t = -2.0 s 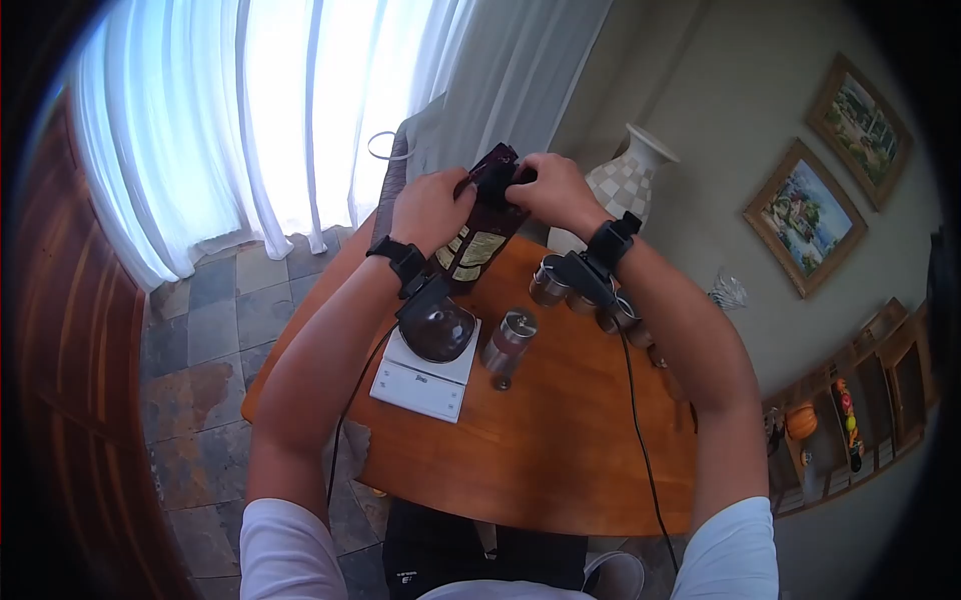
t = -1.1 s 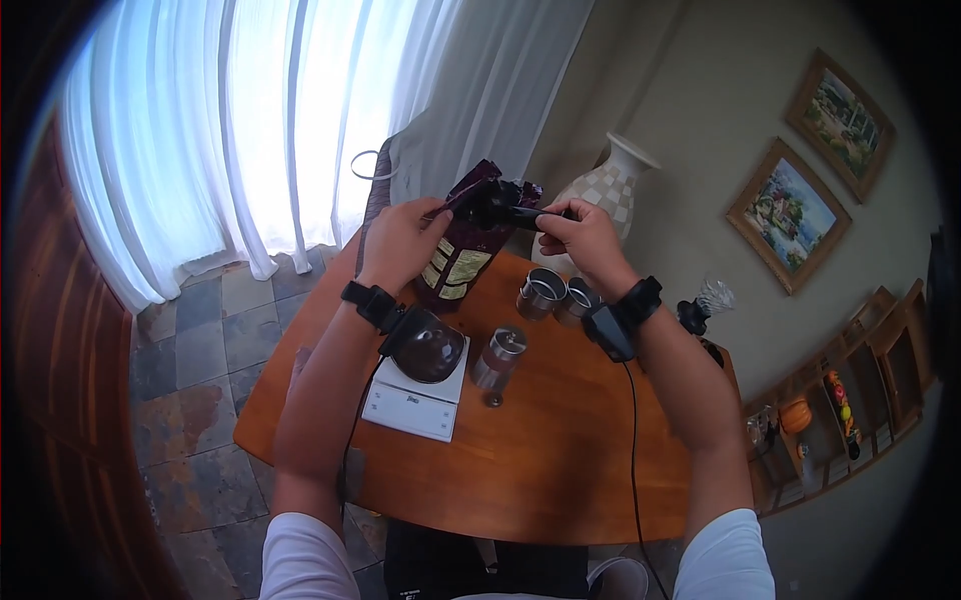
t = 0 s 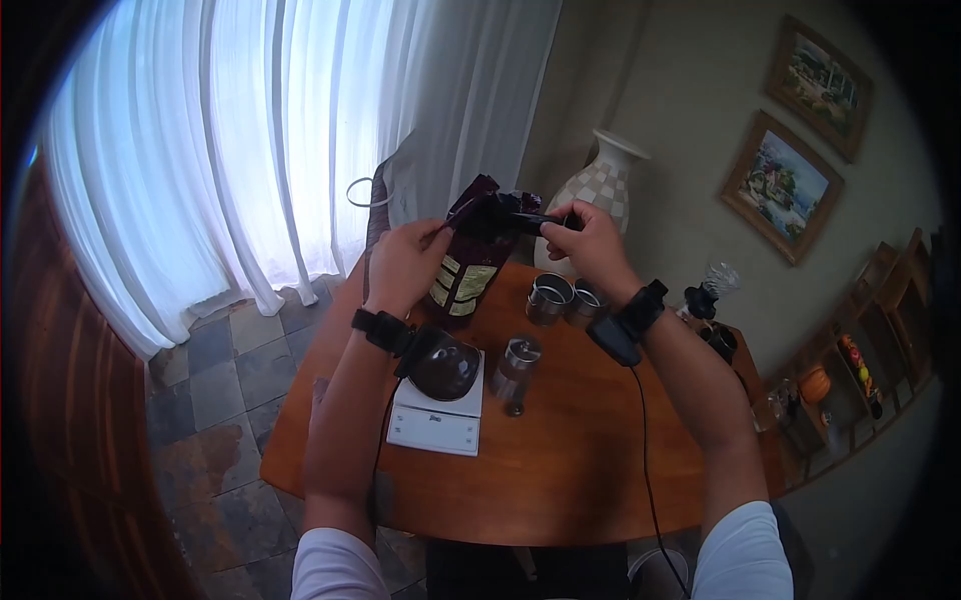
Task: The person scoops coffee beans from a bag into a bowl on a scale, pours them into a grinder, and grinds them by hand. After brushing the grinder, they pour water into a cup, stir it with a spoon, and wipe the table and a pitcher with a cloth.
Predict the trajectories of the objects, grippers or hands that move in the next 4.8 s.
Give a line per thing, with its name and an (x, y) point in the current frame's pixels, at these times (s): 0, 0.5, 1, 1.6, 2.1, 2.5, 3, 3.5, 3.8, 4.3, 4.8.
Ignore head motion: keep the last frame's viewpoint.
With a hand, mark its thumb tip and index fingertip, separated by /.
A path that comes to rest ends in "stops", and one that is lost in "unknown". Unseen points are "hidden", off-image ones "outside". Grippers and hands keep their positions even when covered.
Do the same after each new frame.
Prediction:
black coffee scoop: (538, 222) (538, 222) (528, 278) (494, 349) (531, 223) (585, 217) (556, 307) (520, 312) stops
steel hand coffee grinder: (515, 369) (515, 369) (515, 369) (515, 369) (515, 369) (515, 369) (515, 369) (515, 369) (515, 369) (517, 362) (567, 337)
round steel grinder lid: (524, 349) (524, 349) (524, 349) (524, 349) (524, 349) (524, 349) (524, 349) (524, 349) (524, 349) (532, 343) (588, 318)
left hand: (446, 230)/(444, 227) (447, 231)/(444, 228) (443, 231)/(435, 224) (445, 231)/(437, 224) (444, 232)/(439, 227) (441, 229)/(437, 225) (446, 232)/(440, 226) (447, 232)/(439, 227) (453, 235)/(441, 217) (511, 242)/(492, 196) (598, 222)/(601, 181)
right hand: (546, 227)/(550, 224) (548, 226)/(551, 224) (568, 283)/(566, 280) (526, 371)/(529, 348) (551, 236)/(558, 220) (615, 244)/(615, 241) (538, 336)/(539, 315) (513, 339)/(512, 317) (561, 333)/(559, 322) (516, 360)/(533, 326) (576, 335)/(594, 306)

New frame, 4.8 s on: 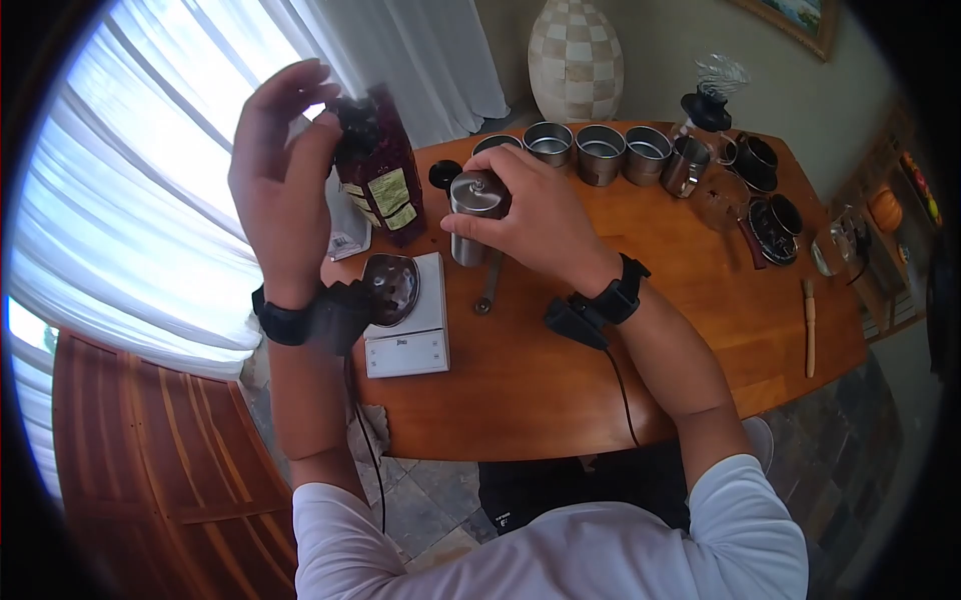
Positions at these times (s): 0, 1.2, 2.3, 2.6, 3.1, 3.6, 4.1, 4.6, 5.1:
steel hand coffee grinder: (475, 219) (588, 322) (595, 372) (604, 375) (583, 319) (551, 298) (547, 295) (551, 294) (617, 384)
round steel grinder lid: (478, 190) (670, 264) (604, 273) stops
dark brown bowl: (387, 289) (387, 289) (381, 292) (394, 285) (553, 208) (544, 222) (531, 235) (527, 245) (432, 275)
left hand: (323, 116)/(313, 65) (614, 372)/(608, 327) (603, 412)/(581, 366) (609, 417)/(589, 370) (610, 353)/(585, 314) (592, 318)/(563, 278) (588, 321)/(560, 281) (590, 325)/(562, 285) (617, 433)/(606, 386)
right hand: (450, 224)/(476, 174) (673, 263)/(651, 254) (398, 261)/(417, 269) (411, 278)/(420, 283) (590, 195)/(580, 193) (594, 202)/(583, 182) (581, 213)/(571, 178) (581, 220)/(564, 192) (455, 257)/(459, 265)

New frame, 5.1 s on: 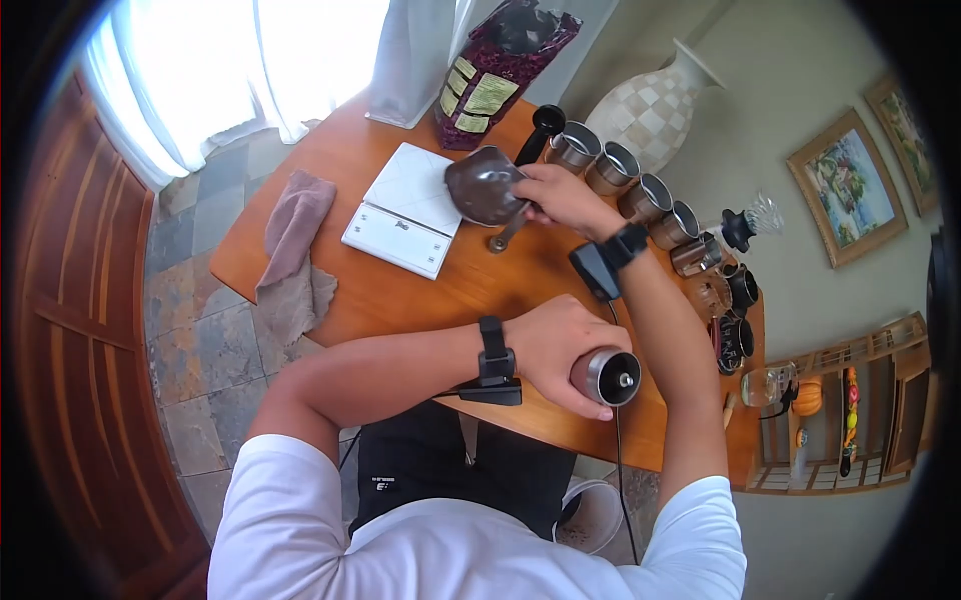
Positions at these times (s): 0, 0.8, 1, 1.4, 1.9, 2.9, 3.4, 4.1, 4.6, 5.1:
steel hand coffee grinder: (604, 375) (605, 375) (607, 347) (592, 270) (588, 268) (601, 341) (580, 272) (587, 298) stops
round steel grinder lid: (602, 287) (602, 287) (602, 287) (613, 290) (604, 254) (614, 341) (595, 251) (597, 267) stops
metal grinder crank handle: (508, 232) (508, 232) (508, 232) (508, 232) (508, 232) (520, 222) (631, 250) (612, 271) (610, 262) (605, 269)
dark brown bowl: (485, 186) (426, 167) stops
left hand: (603, 415)/(616, 366) (606, 411)/(619, 359) (615, 382)/(621, 330) (619, 305)/(602, 266) (614, 306)/(604, 254) (610, 377)/(617, 327) (607, 281)/(606, 209) (607, 301)/(615, 253) (614, 290)/(616, 238) (611, 290)/(617, 252)
right hand: (514, 186)/(509, 196) (568, 168)/(559, 181) (613, 256)/(618, 239) (604, 296)/(615, 275) (600, 278)/(603, 239) (501, 268)/(506, 243) (658, 286)/(652, 270) (649, 296)/(643, 284) (646, 296)/(638, 284) (638, 300)/(632, 286)

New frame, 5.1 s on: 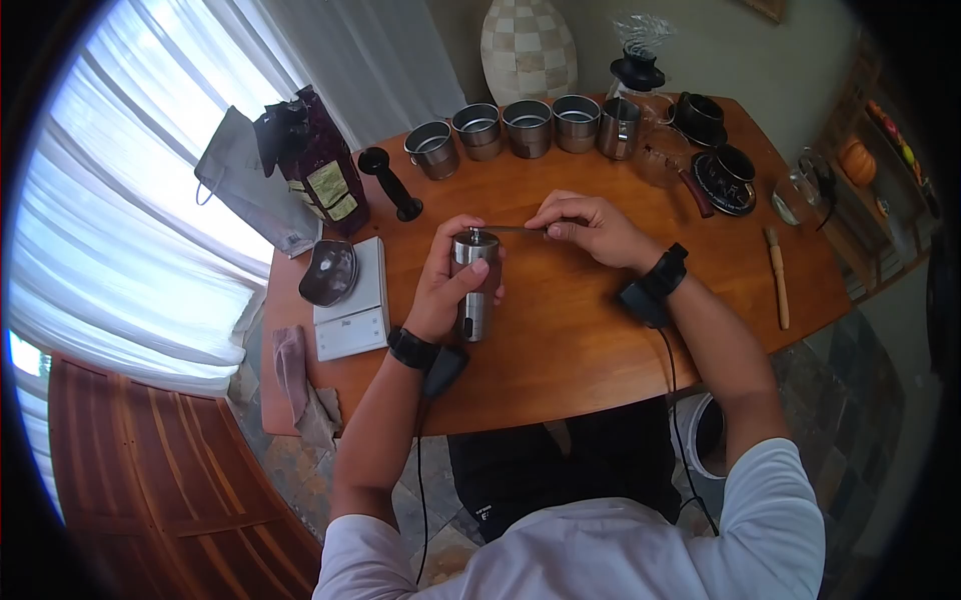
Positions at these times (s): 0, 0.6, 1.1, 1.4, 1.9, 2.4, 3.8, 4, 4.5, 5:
steel hand coffee grinder: (473, 285) (472, 286) (466, 269) (472, 235) (469, 252) (450, 248) (453, 258) (453, 257) (479, 254) (507, 252)
round steel grinder lid: (475, 242) (475, 241) (461, 226) (464, 196) (461, 215) (442, 204) (447, 212) (450, 212) (480, 225) (515, 240)
metal grinder crank handle: (515, 228) (518, 232) (497, 208) (501, 174) (486, 181) (468, 189) (482, 202) (483, 203) (501, 199) (519, 195)
left hand: (484, 262)/(478, 221) (493, 266)/(488, 221) (491, 248)/(486, 240) (500, 217)/(488, 207) (496, 239)/(484, 218) (396, 193)/(450, 173) (421, 209)/(460, 191) (482, 234)/(478, 214) (549, 285)/(540, 249) (540, 260)/(519, 230)
right hand: (549, 236)/(531, 229) (545, 240)/(536, 231) (530, 195)/(537, 180) (532, 153)/(545, 147) (521, 145)/(523, 145) (519, 190)/(502, 185) (535, 201)/(519, 194) (528, 205)/(531, 191) (475, 327)/(478, 297) (516, 158)/(530, 149)

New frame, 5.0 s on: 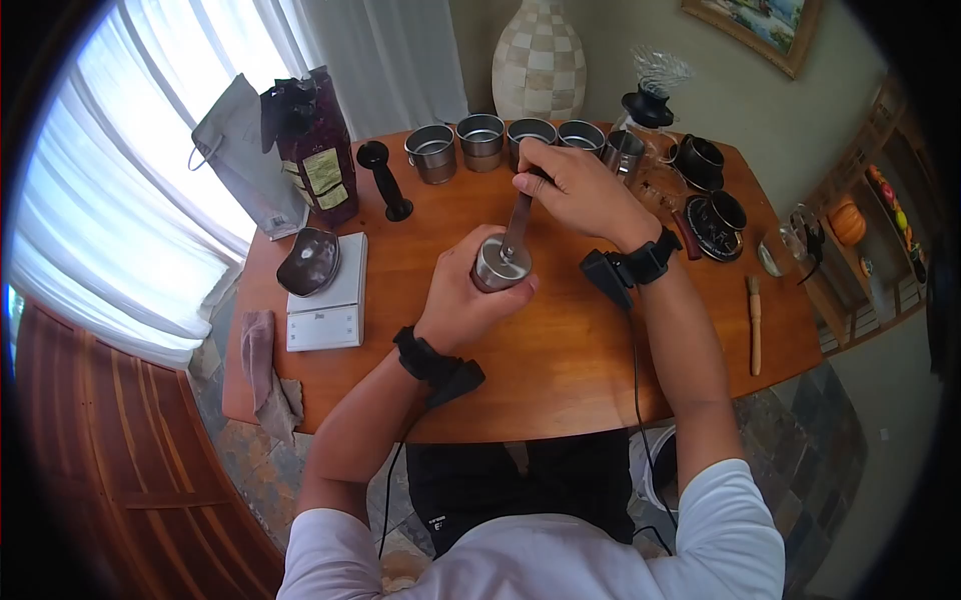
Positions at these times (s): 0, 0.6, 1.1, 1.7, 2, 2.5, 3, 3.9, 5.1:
steel hand coffee grinder: (497, 268) (458, 257) (463, 248) (518, 310) (425, 229) (529, 304) (437, 233) (469, 248) (523, 300)
round steel grinder lid: (506, 258) (455, 233) (464, 232) (530, 304) (425, 211) (539, 298) (441, 218) (474, 236) (530, 295)
metal grinder crank handle: (520, 214) (499, 242) (507, 245) (523, 257) (473, 204) (537, 257) (487, 232) (506, 216) (526, 263)
left hand: (529, 282)/(512, 249) (482, 245)/(464, 207) (499, 255)/(475, 216) (524, 321)/(528, 285) (463, 237)/(444, 205) (540, 313)/(540, 272) (475, 231)/(450, 214) (512, 255)/(494, 231) (515, 290)/(509, 266)
right hand: (520, 177)/(535, 169) (534, 274)/(550, 247) (545, 283)/(550, 251) (492, 213)/(513, 196) (517, 205)/(535, 191) (494, 212)/(512, 189) (524, 257)/(543, 235) (532, 185)/(549, 176) (452, 344)/(454, 310)

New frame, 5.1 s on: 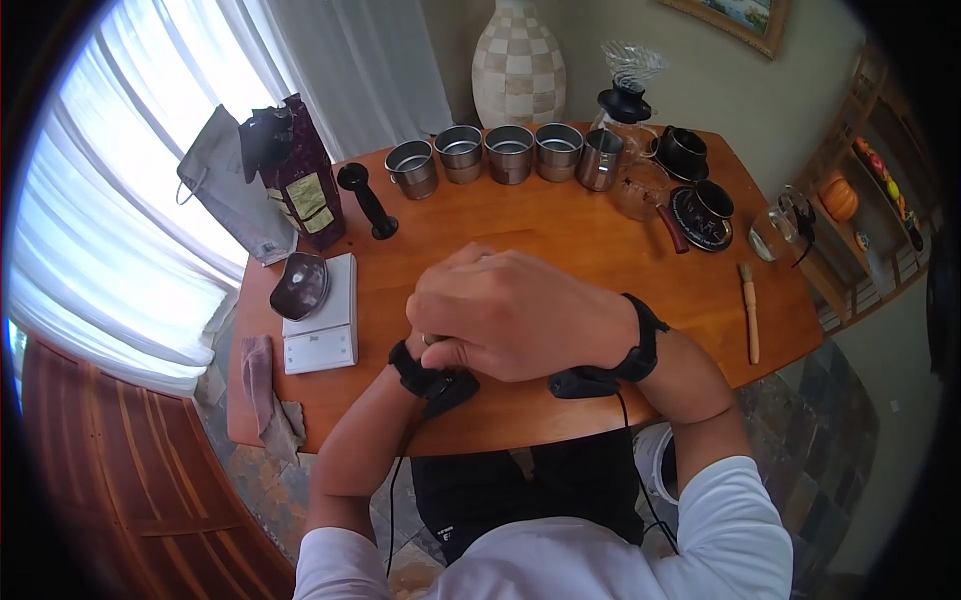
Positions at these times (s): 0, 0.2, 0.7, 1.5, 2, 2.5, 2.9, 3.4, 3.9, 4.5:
steel hand coffee grinder: (506, 310) (516, 317) (473, 275) (516, 325) (416, 256) (484, 295) (422, 253) (445, 265) (469, 279) (503, 311)
round steel grinder lid: (513, 304) (523, 313) (476, 267) (522, 322) (417, 245) (490, 288) (421, 246) (448, 258) (476, 272) (509, 308)
metal grinder crank handle: (503, 274) (507, 285) (475, 279) (463, 255) (430, 265) (485, 238) (438, 264) (466, 247) (488, 234) (453, 243)
left hand: (498, 301)/(491, 277) (530, 318)/(525, 284) (488, 276)/(476, 267) (527, 316)/(518, 293) (448, 253)/(430, 236) (506, 303)/(501, 270) (453, 254)/(435, 238) (516, 300)/(500, 264) (509, 296)/(488, 272) (533, 304)/(513, 268)
right hand: (433, 360)/(431, 327) (456, 233)/(469, 211) (449, 367)/(451, 333) (446, 275)/(451, 243) (440, 349)/(456, 322) (470, 188)/(484, 176) (472, 316)/(480, 288) (424, 355)/(428, 317) (491, 195)/(502, 185) (438, 266)/(454, 237)

